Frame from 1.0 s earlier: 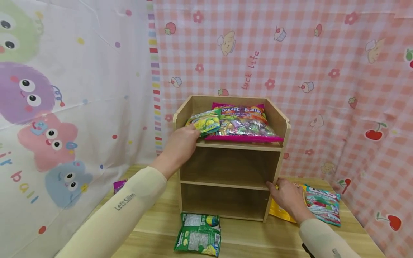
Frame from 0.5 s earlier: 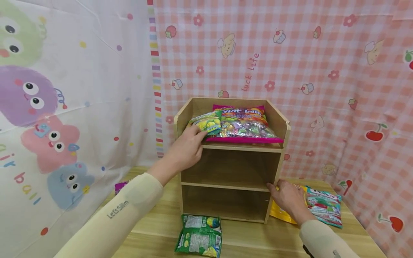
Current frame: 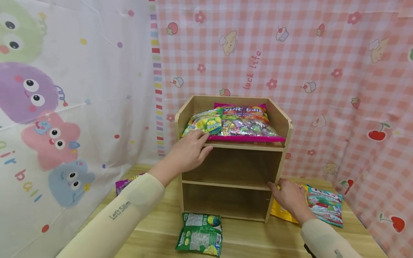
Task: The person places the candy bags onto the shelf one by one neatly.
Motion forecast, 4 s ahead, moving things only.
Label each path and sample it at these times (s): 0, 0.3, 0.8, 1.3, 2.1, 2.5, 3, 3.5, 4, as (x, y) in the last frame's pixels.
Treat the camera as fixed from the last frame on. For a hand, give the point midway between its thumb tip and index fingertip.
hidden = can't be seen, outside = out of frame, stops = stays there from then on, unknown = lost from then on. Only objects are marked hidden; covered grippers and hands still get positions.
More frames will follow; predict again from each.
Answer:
left hand: (210, 140) (205, 137) (207, 141) (208, 141) (222, 139) (221, 138) (218, 138) (212, 142) (205, 155)

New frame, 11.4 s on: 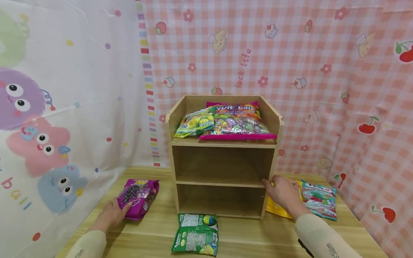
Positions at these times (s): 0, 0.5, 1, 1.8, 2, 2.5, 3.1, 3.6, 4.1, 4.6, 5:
purple grape candy bag: hidden hidden (138, 198) (140, 196) (140, 196) (141, 195) (141, 194) (142, 195) (144, 195) (144, 195) (147, 192)

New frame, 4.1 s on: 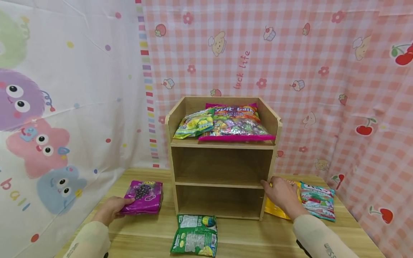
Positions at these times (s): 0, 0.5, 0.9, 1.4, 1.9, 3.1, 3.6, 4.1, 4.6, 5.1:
purple grape candy bag: (143, 196) (143, 196) (146, 193) (145, 181) (145, 175) (145, 175) (178, 189) (195, 174) (197, 172) (197, 171)
left hand: (134, 198) (135, 195) (137, 189) (135, 181) (135, 176) (132, 178) (161, 183) (178, 171) (175, 174) (203, 183)

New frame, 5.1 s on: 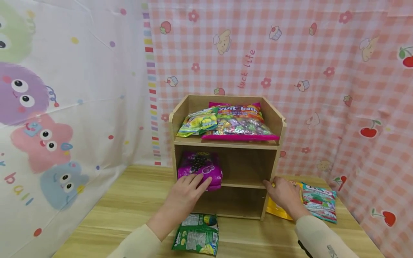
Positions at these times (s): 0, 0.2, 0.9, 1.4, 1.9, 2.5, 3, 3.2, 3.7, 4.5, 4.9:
left hand: (205, 182) (205, 180) (203, 176) (213, 177) (202, 174) (196, 176) (194, 177) (195, 180) (201, 182) (212, 187) (210, 187)

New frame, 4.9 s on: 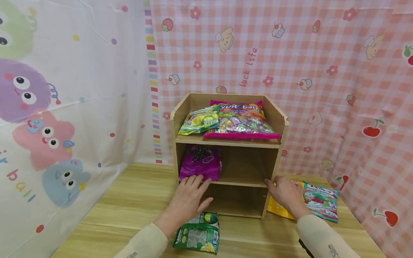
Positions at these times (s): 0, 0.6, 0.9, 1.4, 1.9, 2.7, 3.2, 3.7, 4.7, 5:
left hand: (211, 186) (211, 183) (211, 183) (210, 181) (210, 180) (203, 180) (193, 177) (184, 176) (177, 156) (178, 156)

